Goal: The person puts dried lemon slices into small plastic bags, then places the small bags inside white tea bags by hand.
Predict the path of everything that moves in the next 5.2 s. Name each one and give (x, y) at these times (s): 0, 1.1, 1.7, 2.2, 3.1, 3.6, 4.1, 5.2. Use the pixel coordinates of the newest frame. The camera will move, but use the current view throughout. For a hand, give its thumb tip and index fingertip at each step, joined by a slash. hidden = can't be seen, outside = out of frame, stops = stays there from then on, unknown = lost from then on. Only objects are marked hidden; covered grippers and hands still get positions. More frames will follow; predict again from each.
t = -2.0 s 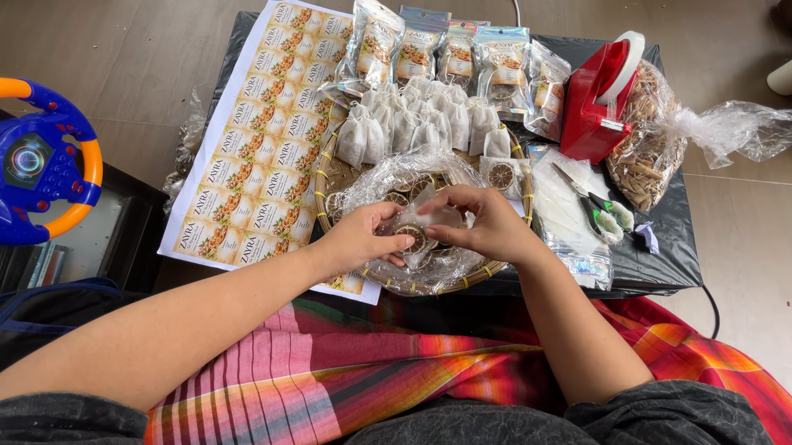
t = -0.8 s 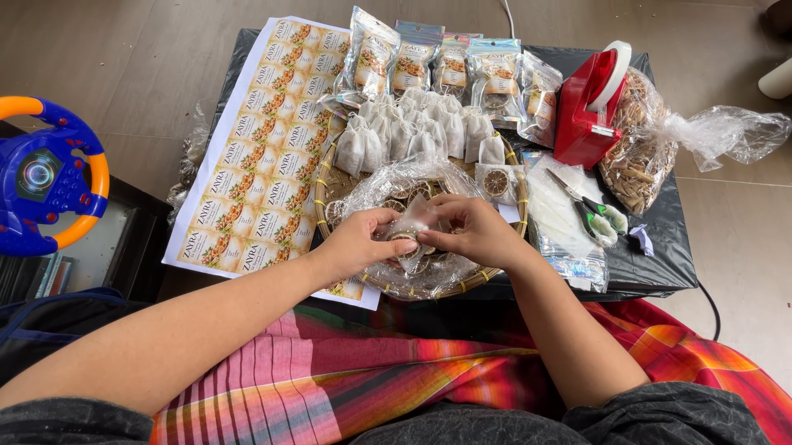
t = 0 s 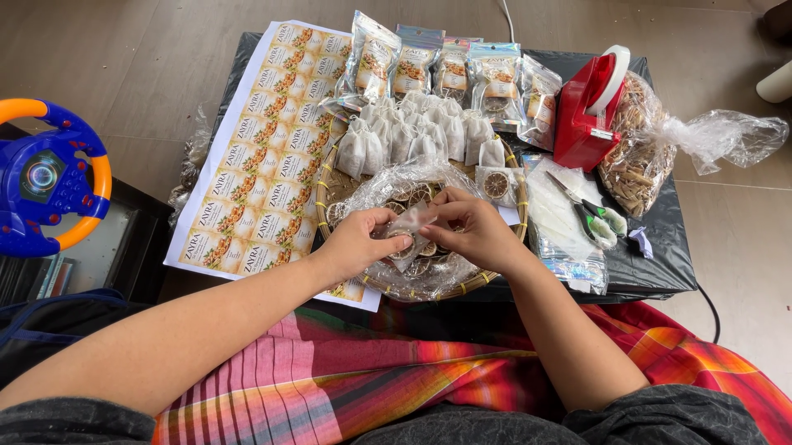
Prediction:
left hand: (406, 239)/(404, 230) (401, 215)/(418, 221) (421, 247)/(420, 230) (416, 245)/(415, 221) (411, 224)/(419, 214) (405, 216)/(415, 206) (396, 200)/(409, 193) (402, 202)/(416, 215)
right hand: (422, 229)/(437, 239) (415, 221)/(420, 218) (415, 228)/(410, 213) (411, 227)/(402, 216) (415, 222)/(404, 214) (410, 218)/(408, 204) (415, 213)/(437, 183) (423, 208)/(423, 197)

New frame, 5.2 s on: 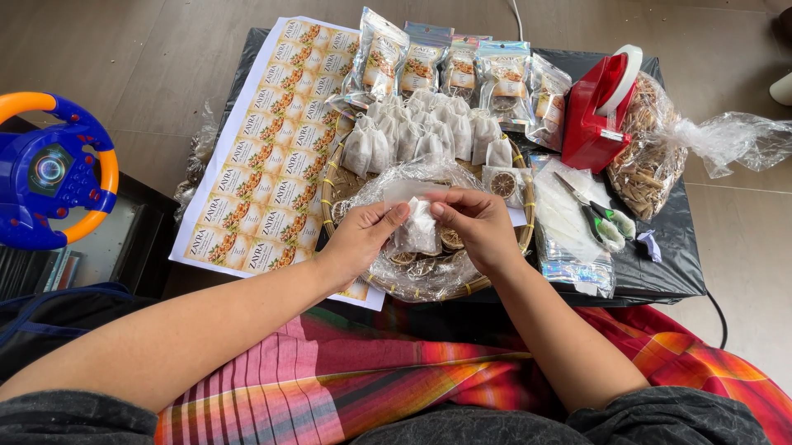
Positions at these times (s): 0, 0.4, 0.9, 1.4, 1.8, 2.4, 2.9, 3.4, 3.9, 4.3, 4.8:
small plastic bag with dried lemon slice: (418, 229) (425, 230) (427, 236) (429, 238) (431, 241) (425, 230) (426, 220) (427, 218) (439, 205) stops
left hand: (407, 200)/(421, 214) (412, 209)/(427, 202) (411, 212)/(432, 201) (416, 215)/(423, 233) (406, 223)/(405, 250) (398, 222)/(402, 253) (397, 221)/(405, 253) (394, 221)/(400, 249) (385, 199)/(393, 208) (414, 227)/(406, 219) (398, 215)/(403, 223)
right hand: (429, 207)/(429, 195) (439, 207)/(435, 189) (446, 215)/(439, 208) (452, 221)/(442, 226) (453, 221)/(439, 232) (431, 230)/(434, 224) (423, 222)/(421, 206) (429, 219)/(430, 214) (448, 201)/(444, 198) stops

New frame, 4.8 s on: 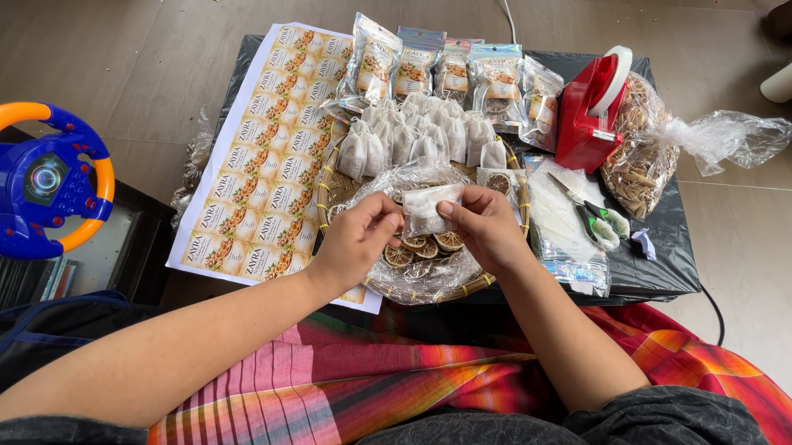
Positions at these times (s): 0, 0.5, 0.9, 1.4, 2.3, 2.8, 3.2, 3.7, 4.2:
small plastic bag with dried lemon slice: (429, 210) (416, 222) (414, 218) (411, 215) (413, 217) (416, 215) (410, 215) (414, 221) (412, 223)
left hand: (394, 218)/(399, 226) (421, 231)/(417, 217) (415, 224)/(415, 210) (411, 222)/(412, 208) (406, 218)/(413, 215) (404, 214)/(414, 215) (409, 223)/(411, 209) (413, 232)/(414, 215) (415, 229)/(417, 216)
right hand: (437, 204)/(435, 202) (423, 222)/(428, 220) (425, 210)/(425, 215) (431, 208)/(437, 206) (435, 208)/(441, 208) (434, 207)/(443, 205) (432, 207)/(436, 205) (417, 226)/(421, 213) (427, 218)/(429, 215)

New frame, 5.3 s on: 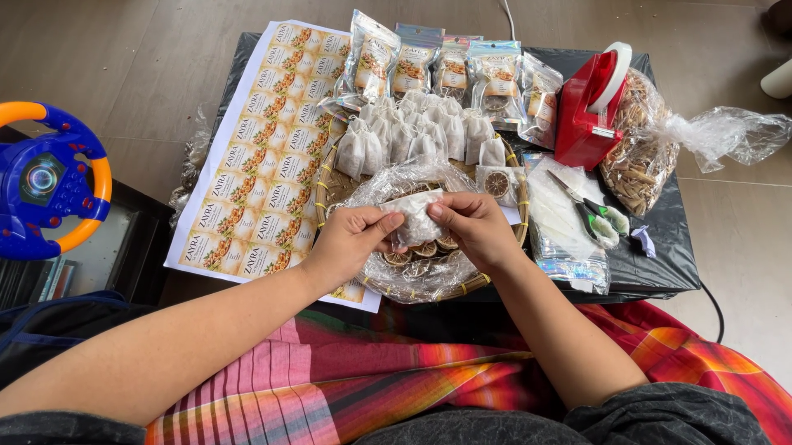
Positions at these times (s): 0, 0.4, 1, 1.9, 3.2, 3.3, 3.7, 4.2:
small plastic bag with dried lemon slice: (413, 218) (406, 202) (422, 194) (421, 234) (429, 212) (448, 190) (486, 168) (480, 180)
left hand: (404, 214)/(411, 227) (390, 204)/(397, 209) (412, 239)/(419, 194) (402, 214)/(402, 215) (392, 215)/(397, 219) (389, 213)/(394, 219) (401, 270)/(405, 267) (391, 274)/(397, 271)
right hand: (427, 206)/(425, 209) (434, 203)/(436, 189) (438, 214)/(440, 181) (421, 246)/(420, 226) (431, 220)/(433, 200) (449, 195)/(453, 170) (496, 171)/(508, 144) (555, 152)/(558, 125)

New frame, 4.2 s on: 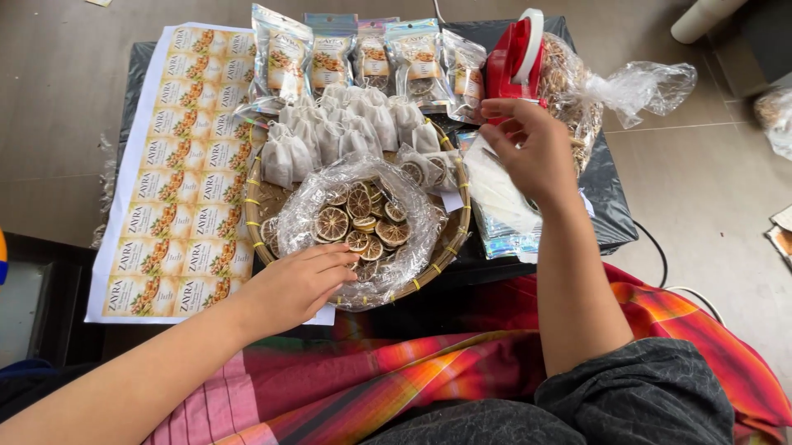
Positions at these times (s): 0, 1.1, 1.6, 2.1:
left hand: (340, 285)/(347, 280) (334, 292)/(351, 278) (328, 289)/(354, 270) (487, 230)/(516, 197)
right hand: (483, 132)/(482, 105) (480, 197)/(487, 186) (502, 167)/(503, 175) (500, 162)/(503, 176)

